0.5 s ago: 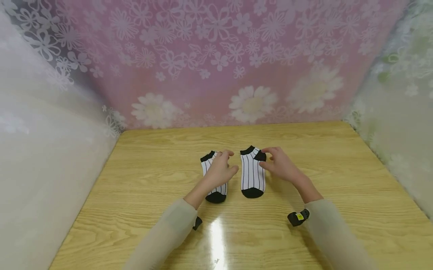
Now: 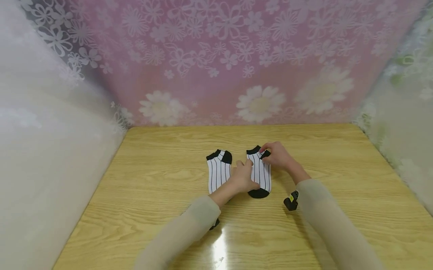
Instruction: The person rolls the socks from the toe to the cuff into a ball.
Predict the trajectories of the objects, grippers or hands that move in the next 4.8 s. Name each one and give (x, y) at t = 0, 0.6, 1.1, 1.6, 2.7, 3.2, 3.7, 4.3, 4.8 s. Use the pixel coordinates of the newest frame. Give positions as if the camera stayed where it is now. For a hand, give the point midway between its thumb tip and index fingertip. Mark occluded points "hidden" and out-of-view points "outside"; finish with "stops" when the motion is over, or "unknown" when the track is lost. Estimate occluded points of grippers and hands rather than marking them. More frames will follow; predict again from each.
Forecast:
white striped ankle sock with black trim: (259, 172) (259, 173) (262, 171) (252, 166) (219, 176) stops
left hand: (260, 174) (256, 174) (258, 172) (253, 176) (222, 190) (222, 191) (222, 192) (221, 189) (222, 202)
right hand: (266, 156) (267, 158) (269, 159) (260, 152) (226, 160) (226, 159) (225, 158) (230, 160) (231, 196)

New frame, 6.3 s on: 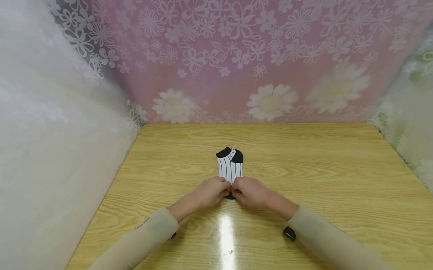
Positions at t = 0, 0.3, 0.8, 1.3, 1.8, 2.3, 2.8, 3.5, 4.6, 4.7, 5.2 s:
left hand: (234, 193) (233, 192) (233, 193) (234, 195) (233, 193) (233, 190) (233, 187) (233, 188) (231, 184) stops
right hand: (240, 195) (239, 193) (240, 196) (240, 195) (240, 198) (239, 193) (239, 190) (239, 189) (239, 185) stops

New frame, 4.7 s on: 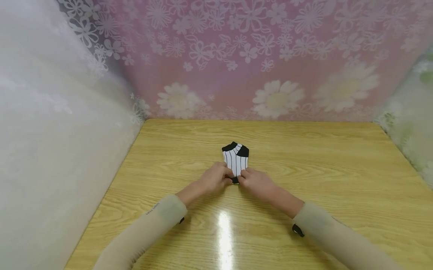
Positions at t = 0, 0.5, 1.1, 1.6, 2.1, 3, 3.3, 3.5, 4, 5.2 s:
white striped ankle sock with black trim: (235, 181) (237, 179) (236, 177) (238, 173) (237, 171) (237, 169) stops
left hand: (237, 181) (238, 180) (237, 177) (239, 174) (237, 171) (237, 170) (236, 167) stops
right hand: (248, 180) (248, 181) (245, 179) (246, 175) (246, 173) (246, 171) stops

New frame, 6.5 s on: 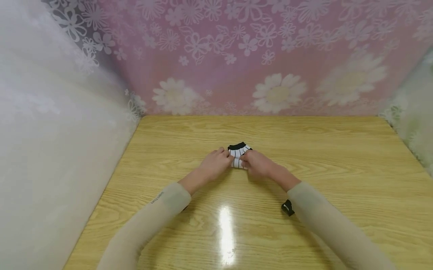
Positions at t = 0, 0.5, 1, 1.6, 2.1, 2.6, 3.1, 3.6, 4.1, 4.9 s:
white striped ankle sock with black trim: (237, 162) (236, 160) (238, 159) (239, 159) (241, 159) (241, 157) (243, 158) (243, 158) (246, 157) (242, 152)
left hand: (233, 162) (235, 162) (236, 159) (237, 157) (238, 157) (240, 157) (241, 157) (240, 157) (243, 154) (249, 154)
right hand: (247, 165) (246, 163) (247, 164) (249, 161) (249, 162) (251, 159) (254, 158) (251, 159) (253, 161) (255, 164)

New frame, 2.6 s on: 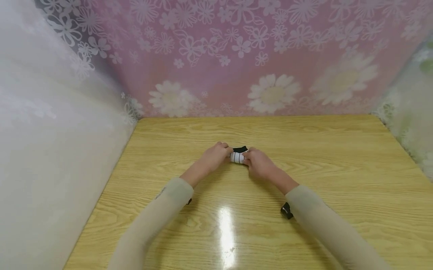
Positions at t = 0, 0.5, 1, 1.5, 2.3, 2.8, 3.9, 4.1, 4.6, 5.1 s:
white striped ankle sock with black trim: (238, 156) (240, 157) (239, 157) (242, 155) (239, 152) (244, 143) (248, 145) (247, 144) (243, 145) (244, 146)
white striped ankle sock with black trim: (237, 157) (239, 158) (239, 158) (242, 157) (238, 152) (243, 143) (247, 145) (246, 144) (241, 145) (242, 146)
left hand: (236, 157) (237, 157) (236, 157) (239, 154) (245, 154) (253, 140) (250, 143) (249, 143) stops
right hand: (247, 159) (250, 158) (247, 159) (249, 161) (251, 164) (253, 157) (258, 155) (258, 155) (253, 159) (252, 157)

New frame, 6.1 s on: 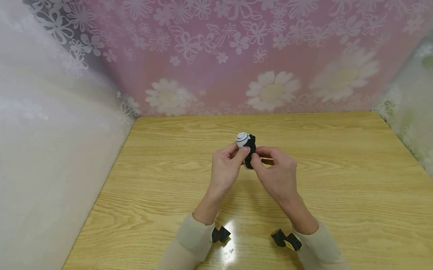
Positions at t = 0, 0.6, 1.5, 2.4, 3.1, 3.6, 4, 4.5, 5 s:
white striped ankle sock with black trim: (248, 149) (249, 153) (247, 152) (247, 156) (253, 167) (258, 174) (253, 161) (255, 160) (256, 166)
white striped ankle sock with black trim: (247, 149) (249, 153) (246, 152) (246, 156) (253, 168) (258, 175) (253, 162) (255, 161) (256, 167)
left hand: (254, 144) (255, 146) (252, 145) (251, 149) (259, 166) (262, 170) (257, 152) stops
right hand: (258, 153) (265, 153) (254, 150) (258, 157) (261, 153) (263, 159) (263, 155) (267, 157) (266, 162)

